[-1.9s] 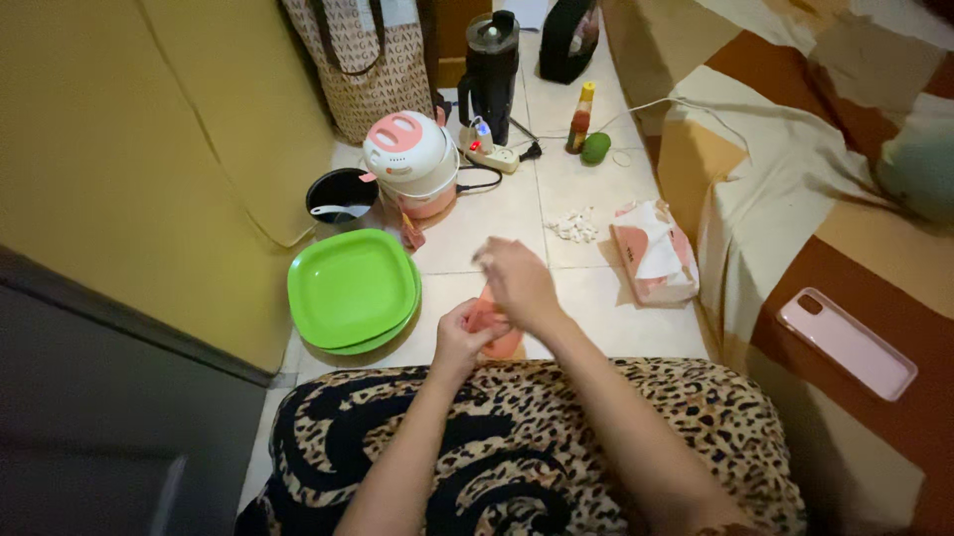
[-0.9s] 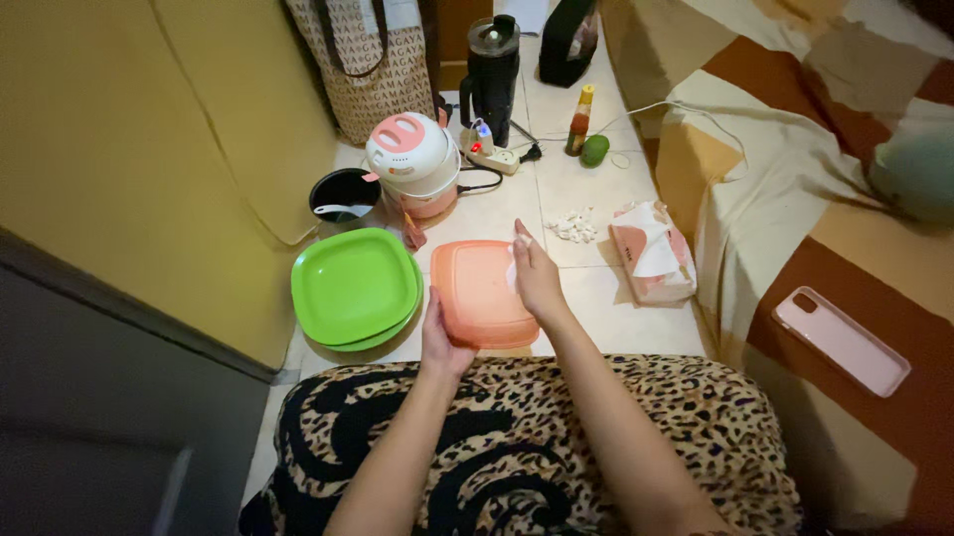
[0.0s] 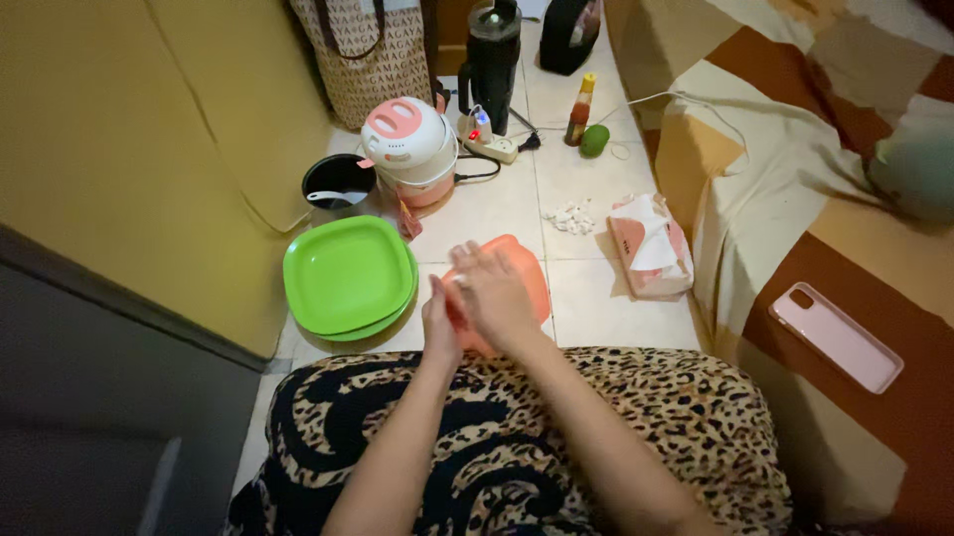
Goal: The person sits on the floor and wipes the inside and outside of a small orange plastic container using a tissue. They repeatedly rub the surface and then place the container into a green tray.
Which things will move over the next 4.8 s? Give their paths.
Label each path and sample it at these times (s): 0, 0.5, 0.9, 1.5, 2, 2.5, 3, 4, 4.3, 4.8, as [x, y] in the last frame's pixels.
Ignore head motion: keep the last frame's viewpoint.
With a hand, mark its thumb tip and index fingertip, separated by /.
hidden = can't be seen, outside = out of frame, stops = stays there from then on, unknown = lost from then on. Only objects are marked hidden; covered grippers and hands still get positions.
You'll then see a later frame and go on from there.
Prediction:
orange plastic container: [502, 292] [485, 307] [490, 301] [498, 299] [512, 308] [502, 292] [486, 315] [502, 322] [498, 316] [514, 340]
crumpled white tissue: [461, 277] [502, 249] [438, 278] hidden hidden hidden [517, 256] hidden hidden hidden
left hand: [430, 275]/[453, 298] [429, 284]/[441, 301] [432, 283]/[443, 296] [422, 277]/[440, 295] [517, 305]/[497, 290] [425, 293]/[469, 280] [426, 292]/[450, 329] [463, 295]/[468, 318] [443, 289]/[445, 314] [470, 294]/[485, 331]
right hand: [460, 284]/[457, 255] [497, 244]/[499, 222] [443, 292]/[440, 278] [546, 253]/[534, 268] [509, 257]/[535, 273] [454, 322]/[445, 288] [516, 249]/[510, 237] [509, 249]/[523, 286] [542, 264]/[541, 297] [509, 280]/[531, 304]

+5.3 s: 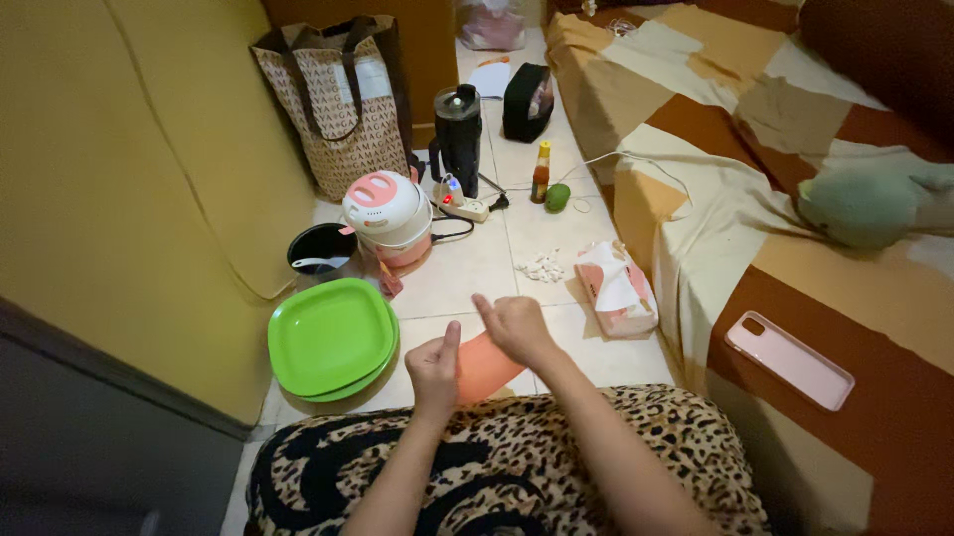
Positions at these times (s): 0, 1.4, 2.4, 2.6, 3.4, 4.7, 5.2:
orange plastic container: [486, 366] [504, 392] [489, 340] [484, 349] [482, 351] [486, 340] [500, 340]
crumpled white tissue: hidden hidden [534, 269] [527, 275] [499, 298] [519, 320] [474, 379]
left hand: [453, 328]/[449, 370] [483, 339]/[482, 380] [417, 340]/[442, 340] [421, 352]/[451, 337] [414, 355]/[464, 342] [438, 324]/[455, 352] [454, 334]/[475, 351]
right hand: [476, 299]/[499, 326] [481, 335]/[507, 362] [565, 273]/[542, 265] [497, 297]/[497, 271] [503, 317]/[502, 276] [533, 344]/[528, 330] [506, 404]/[496, 382]

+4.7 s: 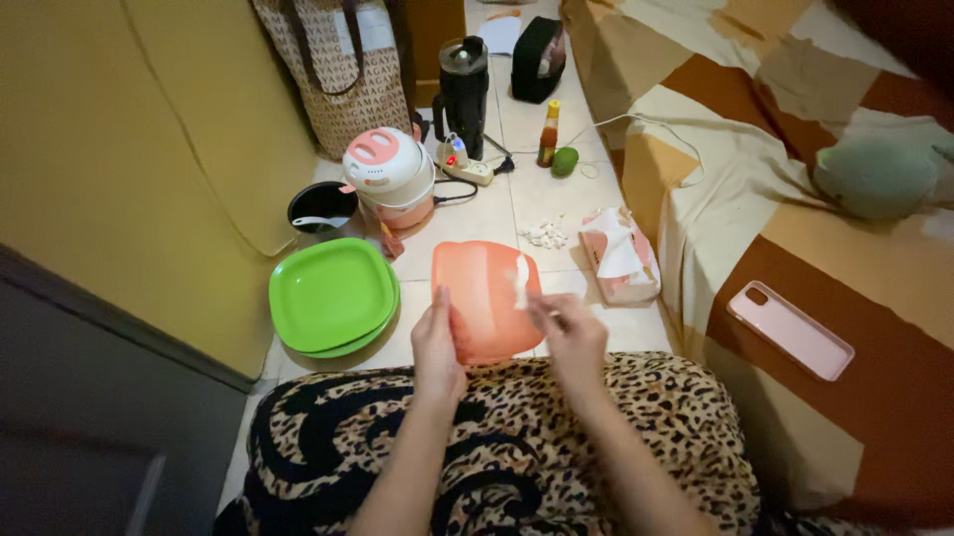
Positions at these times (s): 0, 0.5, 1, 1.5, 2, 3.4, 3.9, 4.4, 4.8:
orange plastic container: [486, 302] [500, 303] [499, 306] [501, 326] [488, 300] [495, 287] [484, 297] [502, 321] [514, 335]
crumpled white tissue: [520, 283] [473, 340] [477, 319] [486, 275] [472, 327] [474, 289] [477, 264] [505, 246] [507, 258]
left hand: [438, 285]/[454, 314] [453, 295]/[474, 313] [446, 298]/[476, 331] [469, 304]/[493, 338] [449, 303]/[475, 325] [463, 302]/[478, 317] [474, 306]/[481, 315] [505, 329]/[493, 350] [518, 346]/[491, 368]
right hand: [534, 308]/[529, 293] [504, 365]/[495, 343] [509, 332]/[498, 314] [511, 291]/[504, 279] [486, 356]/[482, 335] [491, 321]/[484, 298] [486, 307]/[489, 275] [509, 267]/[507, 263] [526, 272]/[501, 279]

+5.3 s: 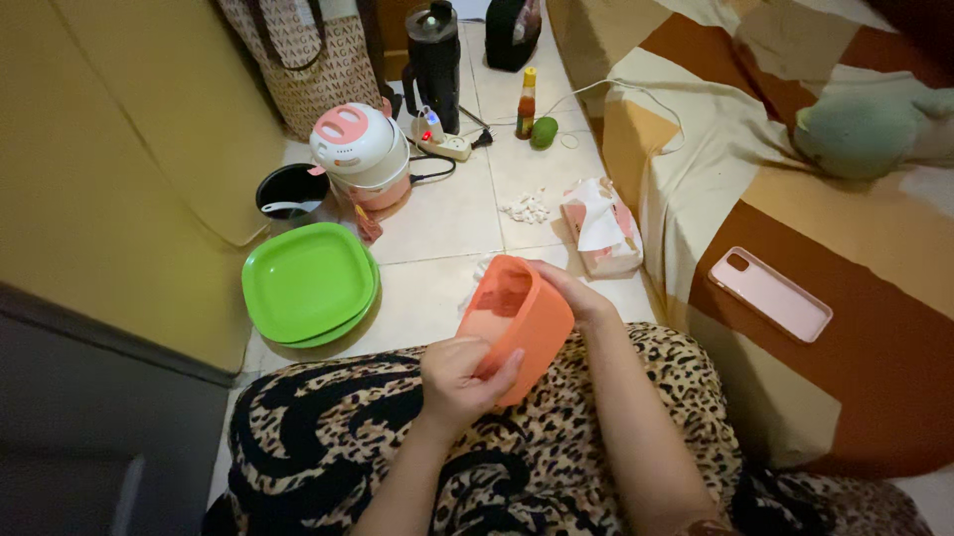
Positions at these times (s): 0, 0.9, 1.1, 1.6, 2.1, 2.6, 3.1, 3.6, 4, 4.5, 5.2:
orange plastic container: [514, 326] [494, 280] [490, 276] [490, 306] [476, 291] [515, 326] [507, 264] [486, 297] [489, 284] [478, 285] [490, 294]
crumpled white tissue: [481, 272] [469, 306] [473, 318] [509, 231] [529, 245] [519, 237] [553, 217] [547, 247] [549, 240] [482, 232] [478, 269]
left hand: [518, 349]/[475, 376] [524, 348]/[487, 359] [516, 337]/[488, 353] [497, 333]/[484, 349] [507, 341]/[476, 360] [539, 400]/[497, 401] [485, 315]/[386, 263] [427, 305]/[432, 252] [426, 296]/[435, 247] [439, 295]/[434, 250] [448, 307]/[442, 262]
right hand: [530, 260]/[505, 267] [499, 293]/[468, 281] [516, 314]/[482, 302] [511, 282]/[518, 245] [531, 295]/[532, 268] [535, 254]/[516, 261] [566, 248]/[548, 236] [556, 258]/[517, 251] [560, 249]/[538, 245] [493, 241]/[490, 236] [487, 260]/[486, 258]

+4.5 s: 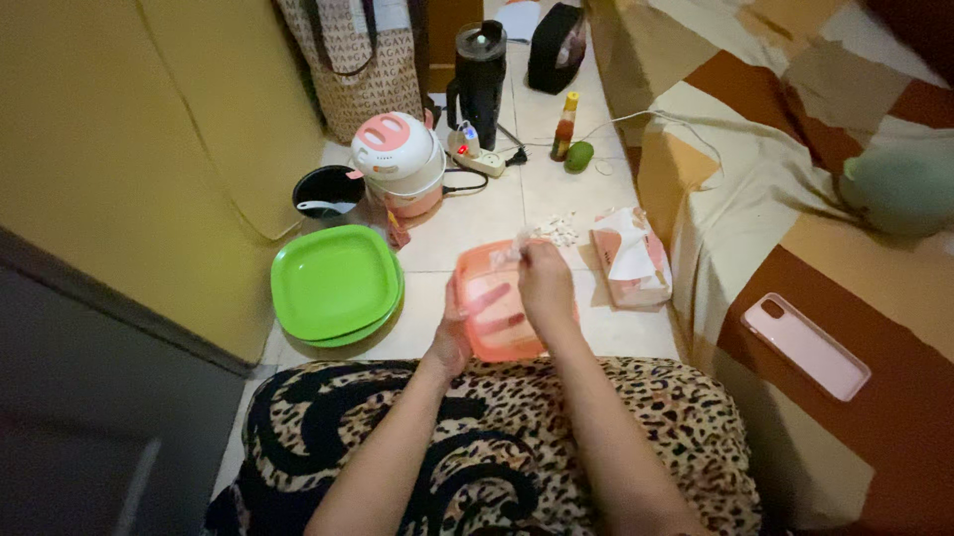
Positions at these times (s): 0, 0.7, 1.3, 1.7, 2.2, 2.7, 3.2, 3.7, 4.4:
orange plastic container: [507, 301] [517, 311] [504, 302] [507, 312] [518, 315] [522, 320] [504, 320] [479, 298] [482, 302]
crumpled white tissue: [514, 249] [506, 285] [516, 318] [478, 276] [500, 270] [466, 279] [517, 254] [467, 308] [472, 336]
left hand: [470, 307]/[465, 261] [476, 320]/[471, 274] [463, 311]/[454, 274] [450, 310]/[480, 291] [478, 317]/[471, 280] [471, 310]/[483, 290] [484, 339]/[463, 281] [466, 322]/[456, 286] [479, 321]/[463, 289]
right hand: [524, 259]/[522, 253] [516, 277]/[515, 275] [520, 325]/[518, 319] [487, 280]/[484, 271] [507, 269]/[511, 259] [481, 285]/[478, 268] [530, 260]/[528, 249] [490, 314]/[479, 299] [496, 337]/[480, 323]

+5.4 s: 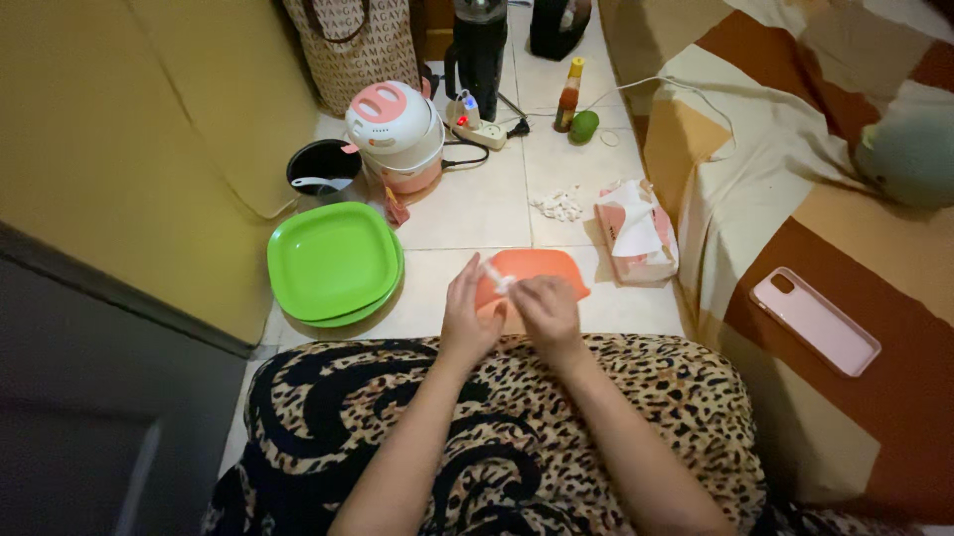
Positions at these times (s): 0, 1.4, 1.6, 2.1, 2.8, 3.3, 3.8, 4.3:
orange plastic container: [529, 283] [484, 287] [481, 284] [490, 288] [477, 268] [475, 272] [482, 298] [505, 307]
crumpled white tissue: [499, 278] [539, 262] [538, 264] [504, 270] [548, 264] [518, 272] [525, 262] [514, 243]
left hand: [500, 306]/[477, 259] [449, 293]/[435, 262] [444, 284]/[425, 264] [473, 284]/[452, 261] [429, 274]/[421, 262] [420, 261]/[459, 262] [433, 275]/[461, 286] [471, 305]/[485, 327]
right hand: [513, 297]/[514, 287] [535, 276]/[547, 275] [537, 277]/[548, 276] [517, 290]/[517, 279] [541, 276]/[547, 276] [527, 291]/[527, 282] [531, 281]/[532, 271] [526, 258]/[524, 246]

